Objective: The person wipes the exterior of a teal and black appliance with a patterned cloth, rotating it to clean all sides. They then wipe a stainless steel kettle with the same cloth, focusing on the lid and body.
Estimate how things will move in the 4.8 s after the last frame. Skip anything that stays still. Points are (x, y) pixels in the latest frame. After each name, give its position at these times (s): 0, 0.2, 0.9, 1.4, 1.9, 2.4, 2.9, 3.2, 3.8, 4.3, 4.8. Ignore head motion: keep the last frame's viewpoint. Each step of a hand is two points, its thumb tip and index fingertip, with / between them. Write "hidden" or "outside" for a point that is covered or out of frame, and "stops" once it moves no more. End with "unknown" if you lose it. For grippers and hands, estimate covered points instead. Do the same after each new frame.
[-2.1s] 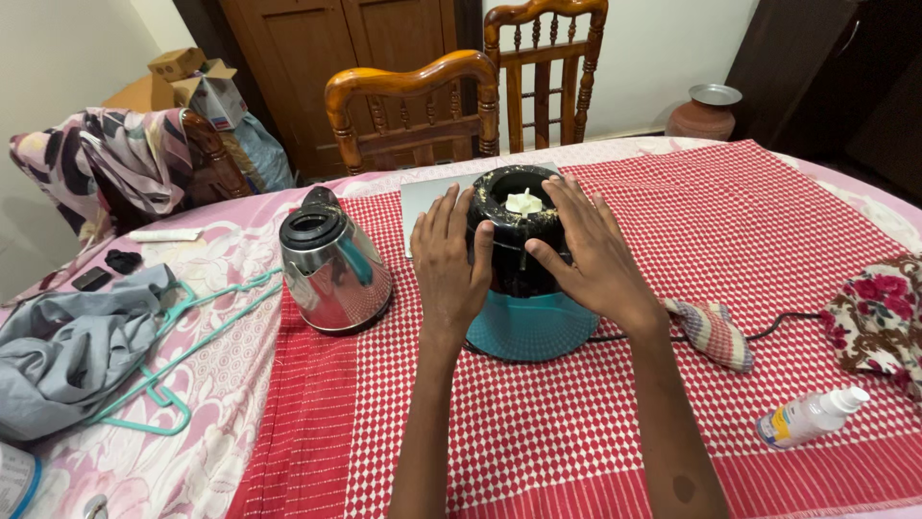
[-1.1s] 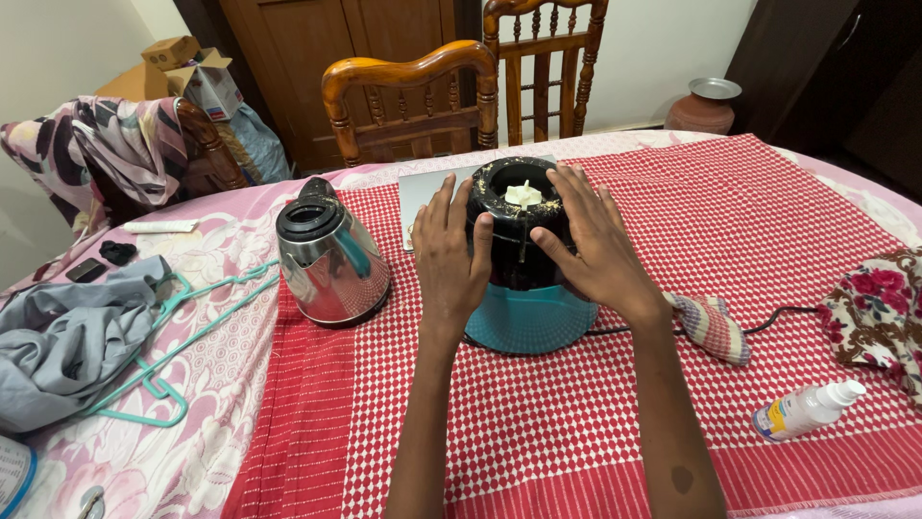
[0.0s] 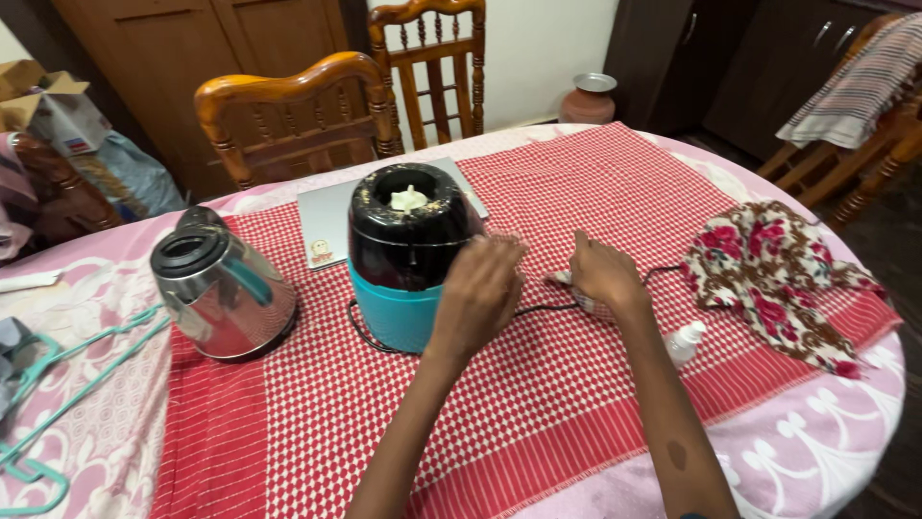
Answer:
striped checked cloth: (582, 293) (583, 293) (562, 273) (560, 249) (430, 192) (419, 184) (438, 289) (455, 294) (535, 169) (416, 273) (439, 260)
left hand: (521, 275)/(522, 243) (554, 313)/(556, 276) (531, 271)/(534, 262) (487, 266)/(465, 249) (322, 253)/(313, 238) (333, 278)/(305, 250) (310, 284)/(302, 265) (297, 286)/(293, 270) (290, 282)/(274, 270) (307, 284)/(296, 267) (290, 277)/(283, 262)
right hand: (578, 259)/(585, 234) (593, 270)/(602, 257) (569, 269)/(572, 257) (576, 224)/(570, 224) (422, 211)/(436, 172) (434, 196)/(426, 180) (421, 329)/(393, 301) (455, 343)/(421, 327) (566, 140)/(540, 140) (400, 306)/(373, 279) (458, 234)/(474, 214)

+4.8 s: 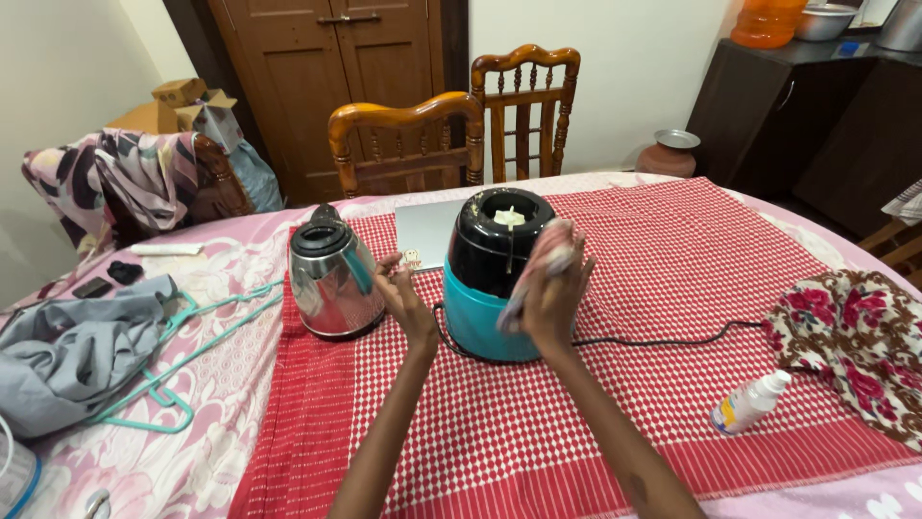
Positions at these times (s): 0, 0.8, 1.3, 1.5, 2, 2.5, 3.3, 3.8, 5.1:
striped checked cloth: (540, 271) (481, 246) (466, 270) (489, 268) (526, 285) (473, 230) (482, 303) (526, 257) (512, 221)
left hand: (403, 270)/(396, 258) (401, 283)/(401, 271) (336, 325)/(335, 312) (366, 304)/(363, 291) (388, 293)/(387, 283) (367, 307)/(364, 295) (397, 301)/(393, 290) (467, 250)/(462, 228) (459, 201)/(460, 168)
right hand: (554, 254)/(569, 239) (433, 229)/(454, 235) (414, 276)/(431, 280) (451, 277)/(445, 239) (524, 288)/(510, 260) (424, 218)/(444, 197) (473, 315)/(459, 289) (522, 267)/(520, 241) (509, 224)/(521, 201)

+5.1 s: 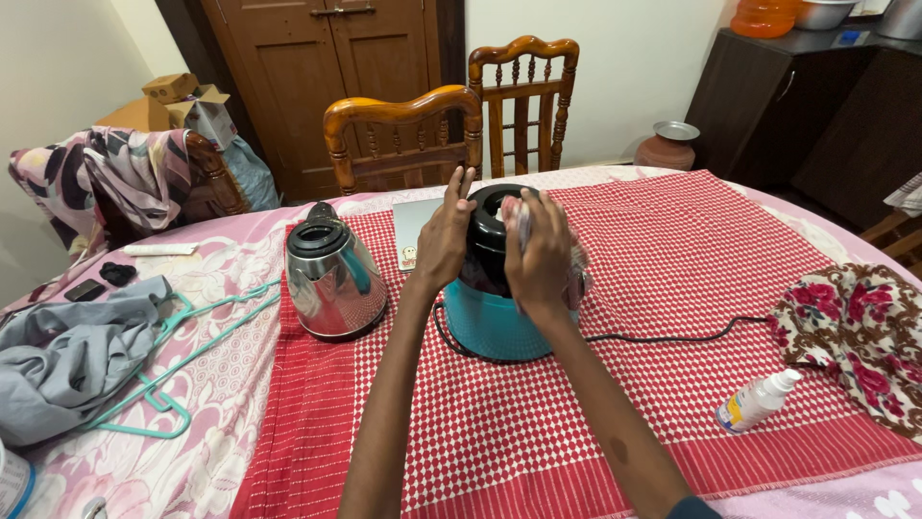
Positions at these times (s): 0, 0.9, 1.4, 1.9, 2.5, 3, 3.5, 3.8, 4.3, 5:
striped checked cloth: (516, 219) (557, 246) (498, 203) (532, 249) (540, 195) (535, 216) (599, 130) (502, 189) (499, 195) (518, 200)
left hand: (461, 199)/(461, 166) (440, 218)/(426, 192) (422, 249)/(417, 231) (372, 263)/(379, 250) (491, 284)/(448, 235) (492, 294)/(445, 235) (462, 248)/(449, 227) (460, 223)/(456, 210) (477, 213)/(471, 198) (477, 210)/(470, 194)
right hand: (512, 223)/(524, 198) (540, 189)/(526, 189) (447, 208)/(444, 208) (497, 226)/(501, 242) (543, 198)/(524, 199) (532, 221)/(523, 212) (628, 96)/(603, 81) (503, 163)/(493, 175) (511, 205)/(505, 186) (529, 203)/(528, 179)

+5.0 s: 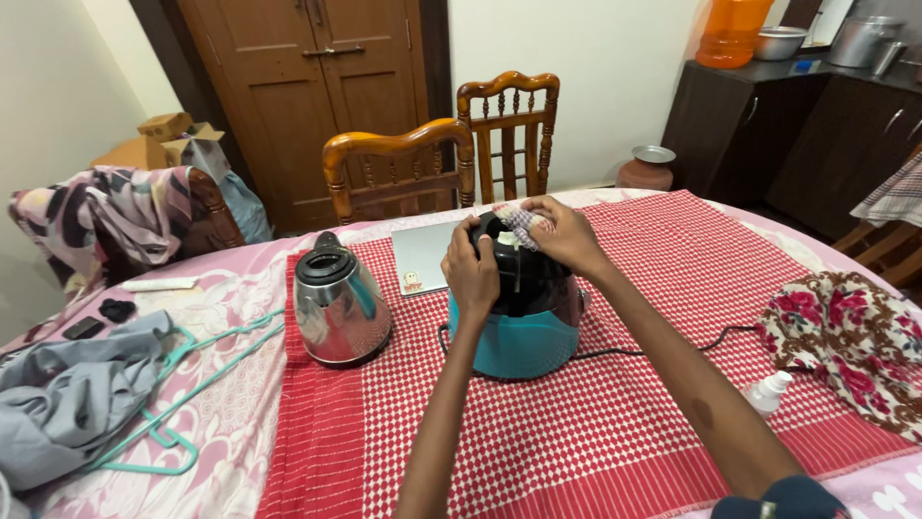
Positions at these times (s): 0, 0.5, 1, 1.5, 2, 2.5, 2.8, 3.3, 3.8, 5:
striped checked cloth: (520, 223) (529, 224) (482, 227) (462, 241) (472, 230) (465, 237) (471, 239) (499, 249) (540, 232) (472, 233)
left hand: (483, 235)/(474, 220) (487, 235)/(475, 217) (484, 237)/(463, 220) (454, 237)/(434, 223) (451, 237)/(434, 230) (441, 261)/(416, 242) (437, 261)/(416, 243) (459, 266)/(420, 240) (480, 237)/(447, 215) (477, 245)/(454, 229)
right hand: (531, 226)/(528, 204) (530, 232)/(549, 215) (485, 212)/(506, 206) (483, 231)/(494, 227) (486, 215)/(486, 196) (466, 226)/(478, 194) (493, 243)/(501, 228) (517, 232)/(518, 225) (549, 214)/(497, 230) (478, 232)/(494, 215)

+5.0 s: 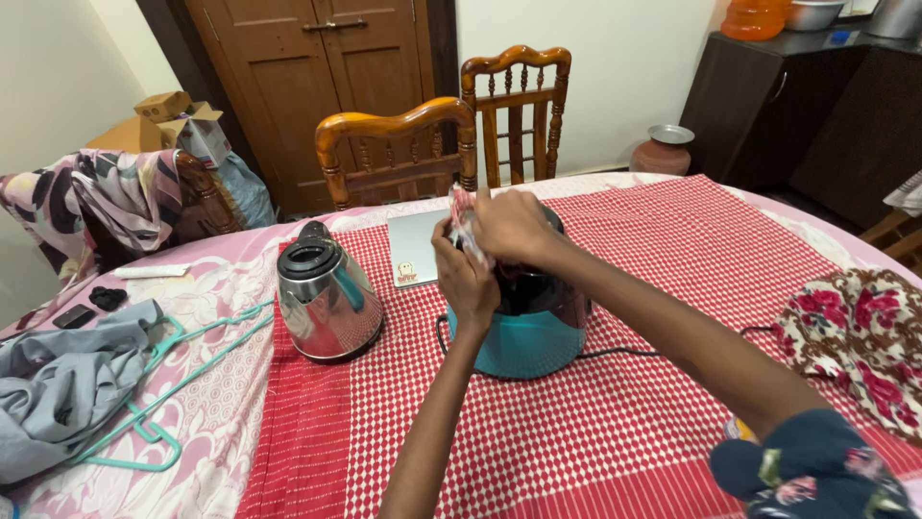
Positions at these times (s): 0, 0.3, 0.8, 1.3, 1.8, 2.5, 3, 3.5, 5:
striped checked cloth: (467, 223) (512, 162) (501, 203) (489, 236) (582, 147) (469, 259) (570, 219) (539, 266) (535, 292)
left hand: (469, 238)/(445, 220) (461, 244)/(439, 224) (453, 247)/(437, 230) (436, 252)/(426, 236) (438, 254)/(430, 240) (415, 267)/(414, 249) (397, 269)/(400, 263) (445, 263)/(437, 255) (443, 270)/(436, 259)
right hand: (473, 223)/(491, 205) (536, 161)/(525, 135) (508, 186)/(500, 217) (499, 229)/(478, 233) (579, 130)/(572, 149) (475, 274)/(482, 262) (545, 239)/(542, 240) (521, 290)/(514, 276) (522, 309)/(514, 306)

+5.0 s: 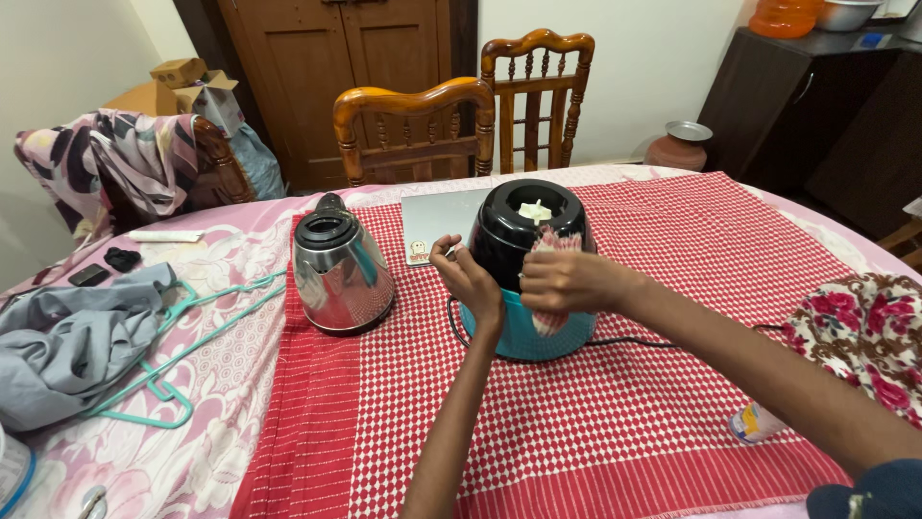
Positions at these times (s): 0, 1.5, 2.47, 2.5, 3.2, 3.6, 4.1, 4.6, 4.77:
striped checked cloth: (550, 274) (541, 213) (521, 190) (523, 189) (548, 253) (524, 208) (600, 236) (601, 226) (613, 265)
left hand: (459, 247)/(452, 237) (485, 239)/(472, 219) (486, 240)/(472, 218) (486, 241)/(472, 217) (499, 236)/(481, 206) (498, 235)/(479, 204) (529, 206)/(516, 182) (618, 179)/(598, 185) (609, 186)/(588, 193)
right hand: (536, 290)/(529, 287) (551, 222)/(540, 213) (545, 190)/(519, 198) (547, 190)/(520, 198) (537, 213)/(553, 225) (512, 166)/(508, 184) (586, 210)/(570, 202) (618, 255)/(610, 219) (637, 231)/(624, 224)

